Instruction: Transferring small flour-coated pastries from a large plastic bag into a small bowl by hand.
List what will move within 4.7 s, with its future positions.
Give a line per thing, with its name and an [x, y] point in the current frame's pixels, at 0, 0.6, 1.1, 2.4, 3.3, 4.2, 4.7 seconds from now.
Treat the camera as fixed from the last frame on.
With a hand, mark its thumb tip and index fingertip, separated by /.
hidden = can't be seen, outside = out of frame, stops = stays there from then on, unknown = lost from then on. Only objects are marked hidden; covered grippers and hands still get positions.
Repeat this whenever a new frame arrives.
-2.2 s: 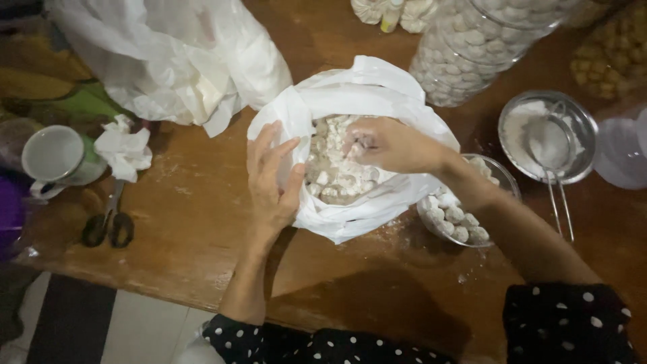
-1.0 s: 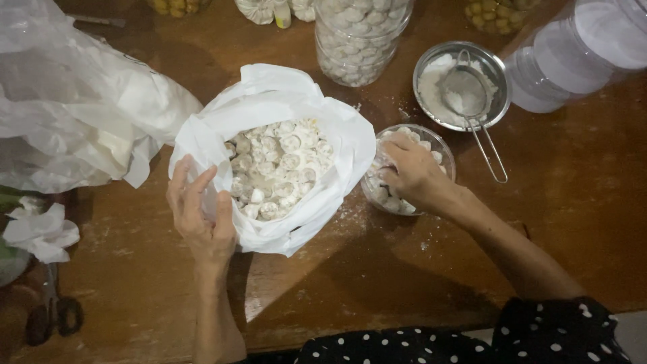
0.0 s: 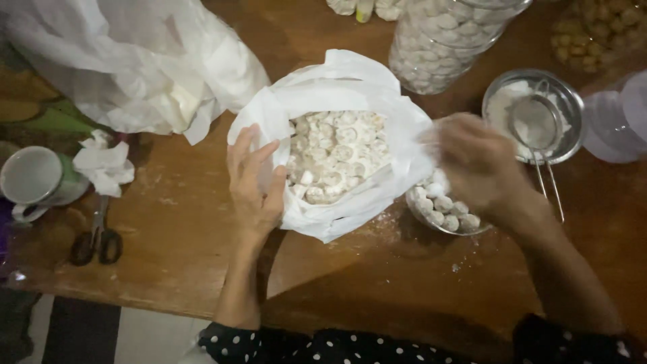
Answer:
handful of flour-coated pastries: hidden hidden hidden [339, 149] [454, 182] [426, 184] hidden
right hand: [441, 153]/[420, 143] [343, 157]/[330, 153] [349, 142]/[335, 131] [345, 172]/[326, 154] [456, 189]/[459, 177] [432, 187]/[439, 189] [406, 149]/[397, 158]

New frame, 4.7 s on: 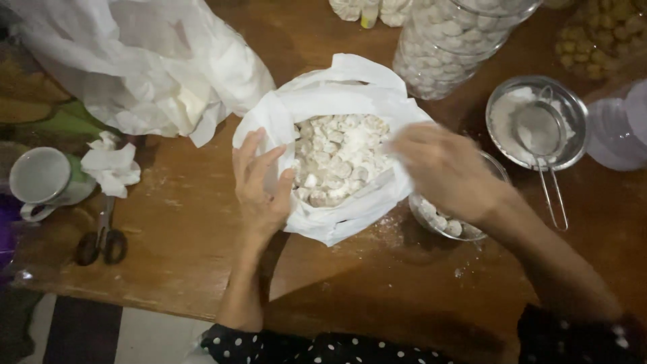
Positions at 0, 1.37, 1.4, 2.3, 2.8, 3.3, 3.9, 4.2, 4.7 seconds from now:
white plastic bag of pastries: [332, 150] [335, 147] [334, 148] [332, 148] [329, 144] [335, 138] [336, 136] [337, 139] [337, 143]
handful of flour-coated pastries: hidden hidden hidden [344, 130] [403, 141] [446, 200] [439, 197] hidden hidden
left hand: [293, 170]/[284, 151] [266, 168]/[251, 129] [268, 168]/[248, 129] [274, 170]/[251, 133] [276, 169]/[255, 134] [280, 166]/[260, 130] [282, 164]/[261, 129] [279, 166]/[258, 131] [274, 167]/[253, 132]
right hand: [410, 153]/[400, 162] [321, 117]/[306, 109] [321, 118]/[307, 110] [339, 143]/[332, 132] [408, 146]/[393, 135] [448, 205]/[445, 194] [440, 207]/[439, 196] [442, 188]/[438, 180] [351, 152]/[351, 151]

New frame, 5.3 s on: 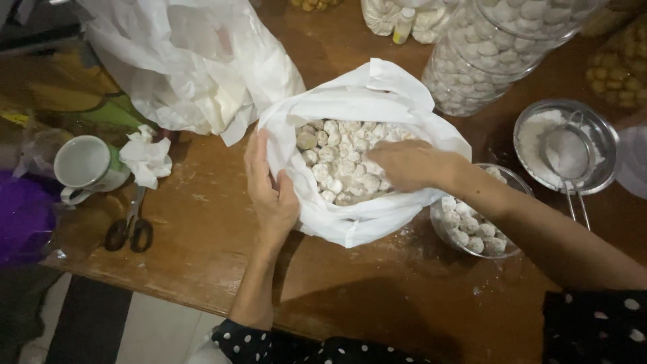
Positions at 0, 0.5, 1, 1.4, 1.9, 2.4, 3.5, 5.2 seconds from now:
handful of flour-coated pastries: hidden hidden hidden hidden hidden [363, 147] [461, 163] hidden
left hand: [278, 175]/[261, 132] [333, 196]/[335, 188] [342, 202]/[337, 205] [342, 200]/[333, 209] [339, 200]/[331, 206] [341, 200]/[333, 208] [348, 199]/[346, 182] [525, 272]/[548, 281]
right hand: [387, 173]/[372, 163] [375, 187]/[364, 159] [382, 188]/[359, 170] [364, 169]/[343, 150] [353, 174]/[329, 147] [363, 159]/[349, 147] [450, 175]/[451, 160] [441, 165]/[434, 156]

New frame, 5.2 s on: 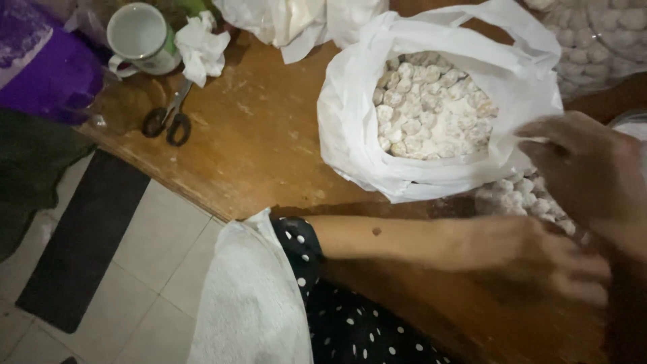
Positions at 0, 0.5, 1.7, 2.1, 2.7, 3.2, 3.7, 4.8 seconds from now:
white plastic bag of pastries: [437, 105] [437, 105] [431, 109] [430, 108] [427, 110] [428, 111] [428, 117] [431, 113]
handful of flour-coated pastries: hidden hidden hidden hidden hidden hidden [441, 117] [466, 112]
left hand: [572, 277]/[597, 292] [534, 281]/[551, 289] [452, 201]/[447, 197] [448, 200]/[442, 198] [446, 200]/[437, 198] [450, 198]/[445, 194] [419, 135]/[428, 126] [418, 141]/[416, 137]
right hand: [523, 143]/[519, 131] [452, 130]/[445, 120] [454, 123]/[433, 102] [453, 124]/[436, 103] [437, 139]/[427, 131] [444, 138]/[432, 130] [452, 129]/[436, 106] [457, 129]/[453, 107]

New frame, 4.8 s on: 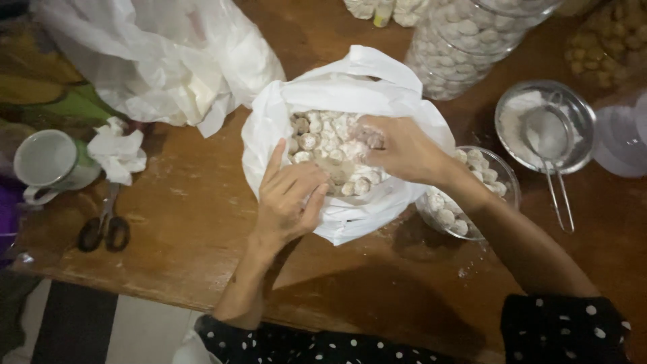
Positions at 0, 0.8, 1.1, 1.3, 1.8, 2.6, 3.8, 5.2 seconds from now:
handful of flour-coated pastries: [368, 140] [473, 207] [475, 207] [475, 207] hidden hidden hidden hidden
handful of flour-coated pastries: hidden hidden hidden hidden hidden [354, 141] [502, 189] [479, 215]
right hand: [366, 156]/[357, 138] [476, 222]/[470, 218] [474, 225]/[463, 216] [478, 218]/[469, 216] [418, 170]/[405, 164] [352, 161]/[341, 137] [496, 198]/[488, 183] [494, 224]/[489, 226]

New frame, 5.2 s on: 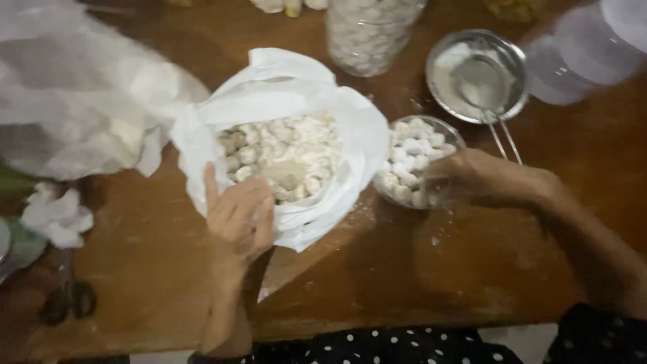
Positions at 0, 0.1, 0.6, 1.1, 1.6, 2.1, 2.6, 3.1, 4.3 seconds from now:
handful of flour-coated pastries: hidden hidden hidden hidden hidden [279, 159] [356, 152] [450, 180] hidden
left hand: [267, 196]/[272, 196] [266, 197]/[271, 198] [237, 198]/[232, 174] [188, 192]/[157, 153] [187, 179]/[170, 154] [191, 177]/[174, 153] [195, 176]/[183, 151] [198, 172]/[190, 147] [196, 178]/[179, 156]
right hand: [444, 193]/[439, 197] [434, 181]/[412, 182] [307, 152]/[303, 151] [292, 154]/[275, 147] [282, 161]/[268, 155] [278, 163]/[274, 161] [362, 165]/[346, 152] [470, 187]/[446, 194] [329, 165]/[314, 158]

